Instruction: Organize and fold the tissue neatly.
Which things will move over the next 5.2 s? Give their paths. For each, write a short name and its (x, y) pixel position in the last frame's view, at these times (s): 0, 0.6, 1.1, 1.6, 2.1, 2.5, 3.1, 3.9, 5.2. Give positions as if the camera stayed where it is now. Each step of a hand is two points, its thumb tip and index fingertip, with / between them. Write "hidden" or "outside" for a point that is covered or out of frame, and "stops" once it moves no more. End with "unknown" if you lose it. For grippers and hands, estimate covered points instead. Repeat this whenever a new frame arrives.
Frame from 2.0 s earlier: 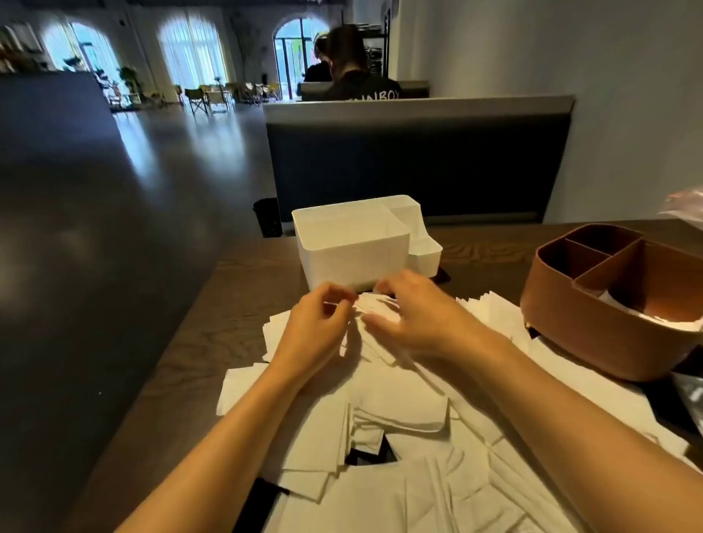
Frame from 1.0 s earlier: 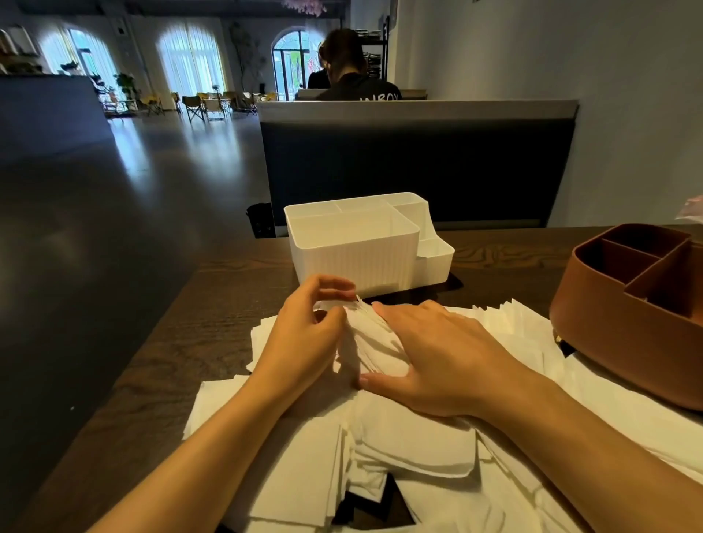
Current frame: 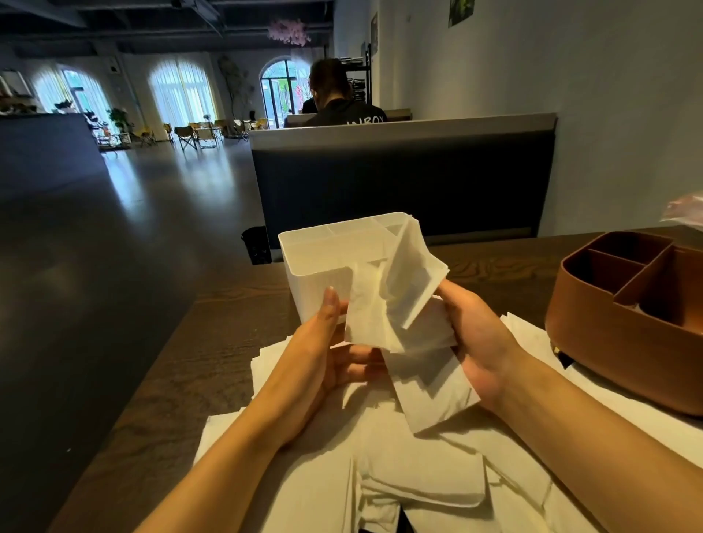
stack of white tissues: (398, 308) (371, 334) (358, 330) (359, 330) (367, 333) (363, 332) (355, 315) (368, 336) (367, 338)
left hand: (337, 294)/(374, 303) (382, 343)/(371, 311) (357, 326)/(357, 310) (357, 320)/(360, 305) (365, 308)/(386, 303) (360, 290)/(394, 303) (371, 315)/(387, 308) (382, 310)/(408, 315) (388, 359)/(364, 297)
right hand: (419, 271)/(394, 278) (368, 314)/(359, 300) (388, 392)/(381, 304) (467, 248)/(438, 221) (423, 273)/(396, 246) (436, 254)/(422, 243) (374, 325)/(375, 309) (374, 326)/(382, 272) (392, 301)/(382, 288)

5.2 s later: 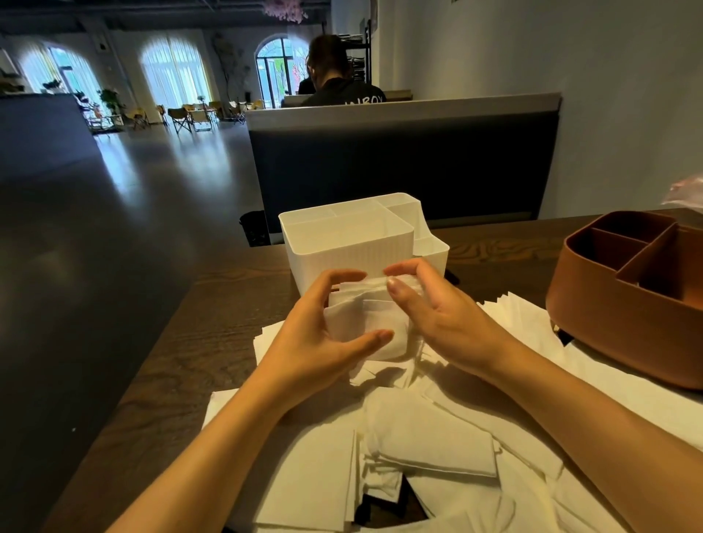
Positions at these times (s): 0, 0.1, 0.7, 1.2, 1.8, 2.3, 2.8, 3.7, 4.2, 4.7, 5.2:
stack of white tissues: (369, 316) (368, 316) (357, 315) (354, 280) (368, 296) (369, 315) stops
left hand: (390, 336)/(366, 276) (392, 338)/(362, 269) (374, 332)/(345, 260) (368, 303)/(346, 266) (360, 310)/(347, 295) (362, 314)/(365, 287) (376, 326)/(375, 292) (374, 317)/(371, 271) (364, 302)/(368, 278) (366, 315)/(352, 279) (368, 317)/(362, 275)
right hand: (395, 279)/(384, 267) (385, 286)/(373, 270) (388, 288)/(379, 279) (381, 284)/(377, 277) (372, 333)/(402, 242) (378, 328)/(387, 285) (380, 329)/(387, 301) (387, 308)/(382, 257) (382, 314)/(378, 274) (388, 305)/(395, 282) (382, 305)/(390, 254)

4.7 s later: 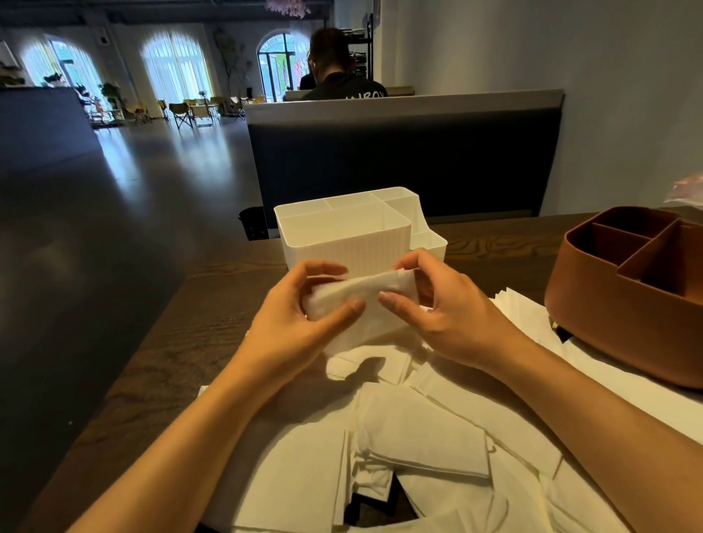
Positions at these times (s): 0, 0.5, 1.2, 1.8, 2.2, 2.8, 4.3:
stack of white tissues: (365, 303) (364, 305) (333, 291) (327, 287) (343, 318) (351, 305) (359, 329)
left hand: (359, 309)/(346, 273) (362, 312)/(356, 269) (330, 288)/(334, 269) (322, 287)/(334, 265) (344, 308)/(359, 297) (348, 314)/(366, 292) (336, 336)/(355, 309)
right hand: (382, 300)/(390, 276) (376, 300)/(385, 248) (359, 350)/(374, 317) (390, 284)/(392, 275) (427, 242)/(428, 225) (372, 294)/(388, 253) (438, 222)/(402, 267)

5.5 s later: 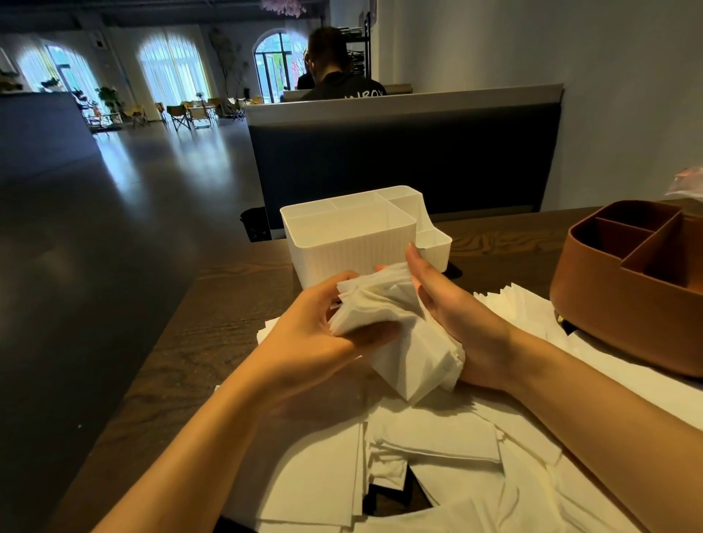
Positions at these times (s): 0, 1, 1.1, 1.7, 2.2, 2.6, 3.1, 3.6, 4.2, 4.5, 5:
stack of white tissues: (398, 327) (356, 312) (356, 315) (353, 322) (352, 322) (354, 322) (353, 320) (365, 300) (367, 317) (372, 319) (367, 314)
left hand: (392, 332)/(386, 288) (332, 270)/(357, 265) (325, 266)/(355, 269) (332, 273)/(333, 277) (330, 271)/(331, 280) (322, 271)/(335, 285) (329, 271)/(334, 273) (328, 269)/(350, 264) (332, 274)/(355, 272) (397, 327)/(374, 271) (368, 314)/(347, 259)
right hand: (416, 257)/(377, 261) (379, 309)/(369, 283) (378, 306)/(370, 280) (378, 309)/(359, 268) (373, 318)/(359, 280) (372, 311)/(361, 277) (366, 323)/(362, 259) (379, 308)/(381, 262) (388, 281)/(376, 292) (391, 271)/(384, 297) (379, 288)/(382, 252)

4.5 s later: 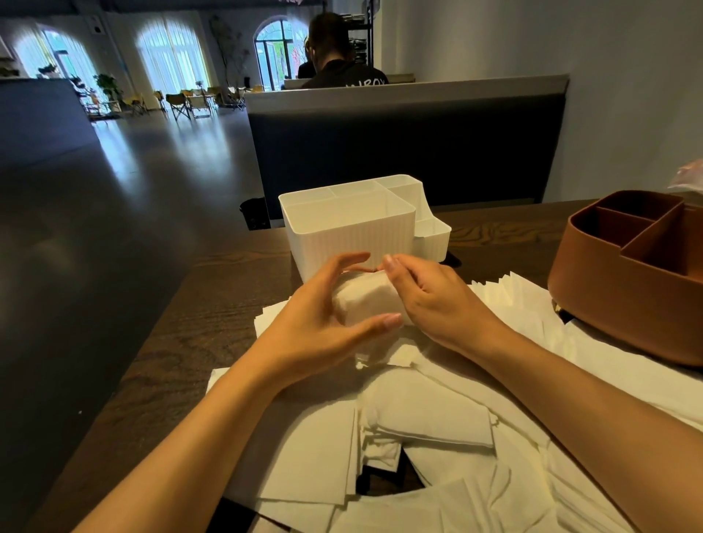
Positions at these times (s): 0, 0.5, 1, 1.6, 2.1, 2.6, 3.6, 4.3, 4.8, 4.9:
stack of white tissues: (369, 306) (364, 300) (361, 299) (358, 301) (380, 296) (372, 302) (367, 305) (365, 296) stops
left hand: (393, 313)/(372, 258) (364, 300)/(344, 245) (360, 305)/(342, 242) (303, 286)/(314, 273) (285, 232)/(333, 241) (342, 280)/(344, 278) (371, 325)/(354, 254) (317, 271)/(331, 262) (320, 278)/(328, 266) (325, 286)/(329, 270)
right hand: (388, 258)/(381, 285) (376, 274)/(380, 239) (368, 290)/(367, 264) (372, 299)/(372, 264) (380, 287)/(383, 260) (390, 276)/(369, 267) (387, 267)/(379, 257) (385, 299)/(380, 270) (381, 302)/(377, 265) (381, 303)/(377, 266)

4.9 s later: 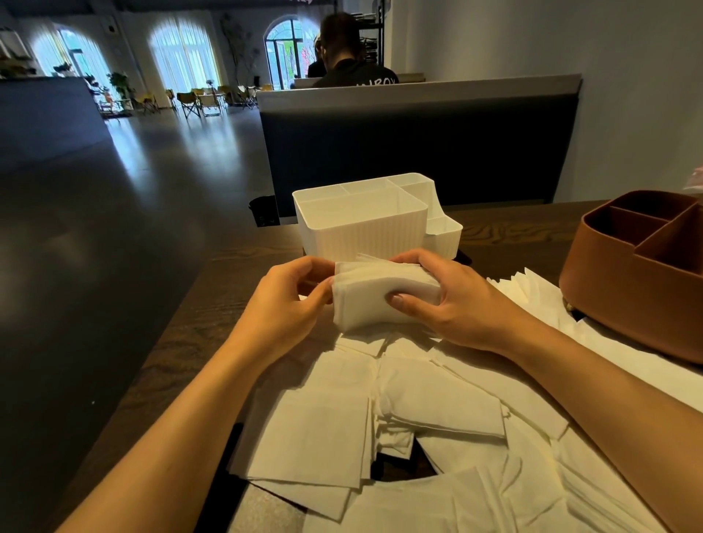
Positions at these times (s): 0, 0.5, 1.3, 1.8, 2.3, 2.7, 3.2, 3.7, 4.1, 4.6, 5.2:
stack of white tissues: (380, 292) (377, 293) (381, 291) (391, 282) (391, 297) (387, 290) (384, 289) (381, 292) (382, 291) (392, 295) (379, 273)
left hand: (339, 279)/(343, 265) (330, 271)/(334, 266) (335, 262)/(346, 256) (292, 225)/(323, 225) (360, 269)/(371, 274) (359, 263)/(370, 267) (325, 247)/(349, 260) (337, 260)/(337, 260) (280, 225)/(294, 224) (358, 274)/(358, 275) (377, 288)/(344, 240)
right hand: (393, 297)/(390, 261) (394, 296)/(390, 261) (395, 292)/(390, 267) (398, 276)/(404, 266) (415, 250)/(387, 263) (388, 301)/(385, 265) (395, 296)/(393, 263) (390, 300)/(387, 264) (391, 294)/(390, 275) (412, 259)/(397, 278) (391, 289)/(386, 252)

